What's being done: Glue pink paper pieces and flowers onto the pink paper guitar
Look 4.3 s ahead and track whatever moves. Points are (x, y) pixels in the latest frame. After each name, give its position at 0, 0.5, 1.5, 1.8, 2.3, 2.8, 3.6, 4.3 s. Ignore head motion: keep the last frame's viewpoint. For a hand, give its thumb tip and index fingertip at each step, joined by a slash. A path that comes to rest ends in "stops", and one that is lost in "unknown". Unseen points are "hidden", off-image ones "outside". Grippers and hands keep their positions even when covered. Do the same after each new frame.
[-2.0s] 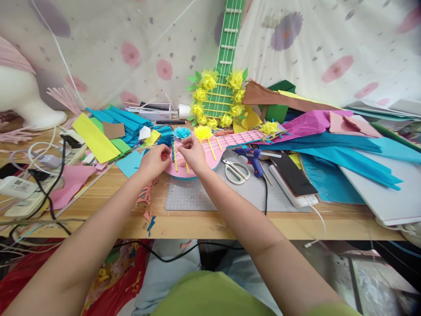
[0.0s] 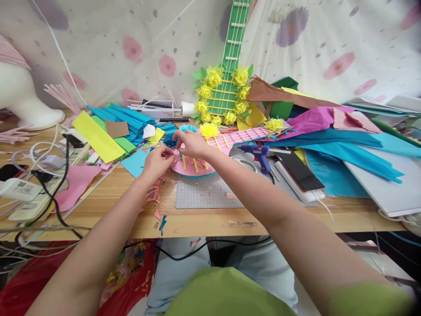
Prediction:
left hand: (174, 158)/(173, 157) (173, 158)/(173, 157) (172, 158)/(172, 157) (173, 157)/(172, 157) (171, 157)/(172, 156) (173, 157)/(172, 156) (171, 158)/(172, 157) (152, 140)/(154, 138)
right hand: (183, 148)/(173, 142) (179, 147)/(169, 144) (179, 158)/(167, 147) (176, 155)/(168, 144) (173, 162)/(169, 148) (178, 157)/(170, 146) (174, 156)/(168, 144) (201, 143)/(191, 138)

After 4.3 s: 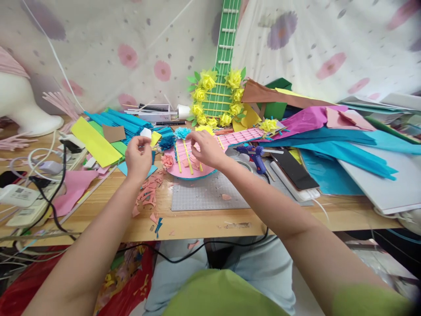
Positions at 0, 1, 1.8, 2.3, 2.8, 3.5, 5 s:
left hand: (147, 144)/(149, 142) (161, 153)/(157, 144) (198, 165)/(199, 164) (199, 169)/(200, 158) (194, 165)/(196, 157) (197, 157)/(192, 150) (192, 160)/(189, 149)
right hand: (195, 146)/(185, 141) (216, 158)/(216, 161) (230, 159)/(237, 168) (231, 159)/(238, 168) (232, 158)/(240, 167) (218, 160)/(218, 160) (197, 160)/(200, 151)

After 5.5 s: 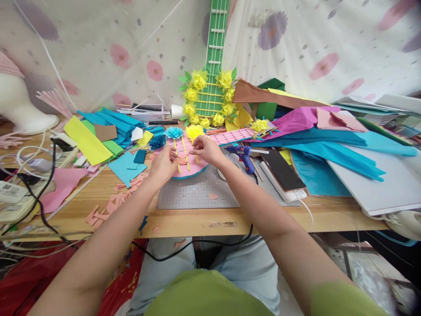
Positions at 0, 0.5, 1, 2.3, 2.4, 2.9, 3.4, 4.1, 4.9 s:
blue hot glue gun: (245, 154) (245, 154) (245, 154) (245, 154) (245, 154) (247, 149) (229, 153) (223, 159) (220, 158)
small pink paper piece: (182, 160) (185, 157) (190, 158) (190, 159) (191, 159) (187, 158) (188, 158) (190, 161) (191, 161)
left hand: (175, 162)/(177, 152) (183, 149)/(183, 148) (189, 159)/(189, 154) (196, 158)/(187, 152) (196, 158)/(187, 151) (190, 158)/(182, 153) (193, 160)/(183, 154) stops
right hand: (189, 153)/(195, 147) (192, 159)/(196, 152) (194, 160)/(198, 152) (237, 162)/(240, 160) (246, 168)/(253, 170) (237, 153)/(240, 155) (222, 160)/(222, 166) (215, 167)/(216, 166) (213, 166)/(212, 163)

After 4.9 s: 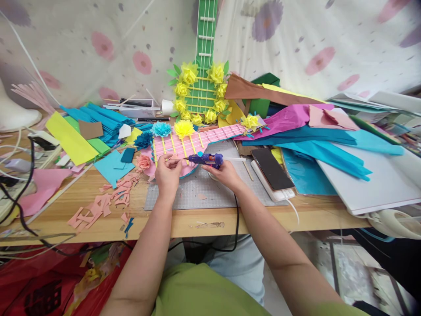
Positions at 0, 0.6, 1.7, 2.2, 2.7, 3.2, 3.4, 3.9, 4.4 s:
blue hot glue gun: (208, 159) (210, 158) (239, 152) stops
small pink paper piece: (180, 161) (179, 160) (175, 158) (173, 161) (175, 159) (172, 157) (169, 157) stops
left hand: (181, 162)/(173, 156) (181, 161)/(172, 156) (180, 158)/(168, 156) (176, 159)/(165, 159) (175, 156)/(167, 162) (168, 161)/(162, 161) (151, 165)/(143, 164) (150, 162)/(148, 150) (149, 160)/(150, 149)
right hand: (201, 167)/(201, 163) (203, 165)/(204, 161) (230, 155)/(235, 159) (233, 162)/(245, 157) (172, 158)/(178, 157) (174, 149)/(178, 152) (168, 153)/(172, 155) (167, 156)/(171, 157) (166, 157)/(169, 153)

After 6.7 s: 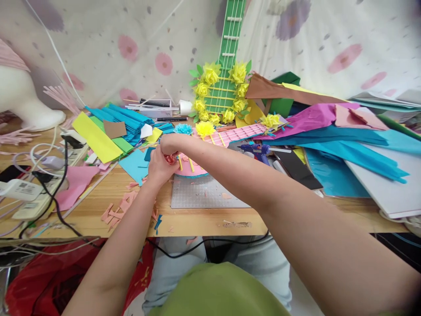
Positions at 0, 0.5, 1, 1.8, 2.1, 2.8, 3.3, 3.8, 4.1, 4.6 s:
left hand: (176, 162)/(167, 148) (174, 160)/(167, 145) (173, 160)/(165, 142) (191, 146)/(189, 149) (196, 158)/(196, 156) (196, 154)/(196, 151) (206, 152)/(192, 148) (204, 155)/(192, 147) (206, 153)/(191, 147) (204, 157)/(191, 147)

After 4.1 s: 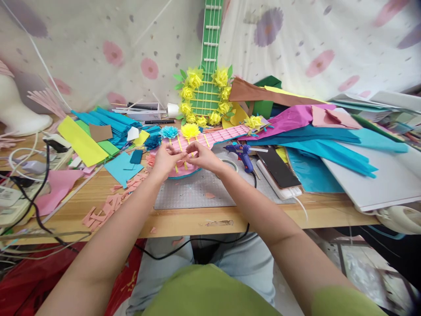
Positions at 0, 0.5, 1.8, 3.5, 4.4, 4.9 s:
blue hot glue gun: (242, 152) (242, 152) (242, 152) (214, 158) (215, 157) (242, 152)
small pink paper piece: (185, 155) (185, 157) (179, 157) (180, 159) (183, 159) (176, 160)
left hand: (188, 154)/(173, 149) (186, 159)/(173, 150) (182, 155)/(168, 150) (184, 157)/(171, 157) (185, 159)/(174, 157) (182, 159)/(165, 154)
right hand: (188, 160)/(188, 151) (186, 162)/(188, 154) (223, 163)/(223, 163) (207, 165)/(208, 162) (207, 163)/(207, 160) (234, 157)/(238, 158)

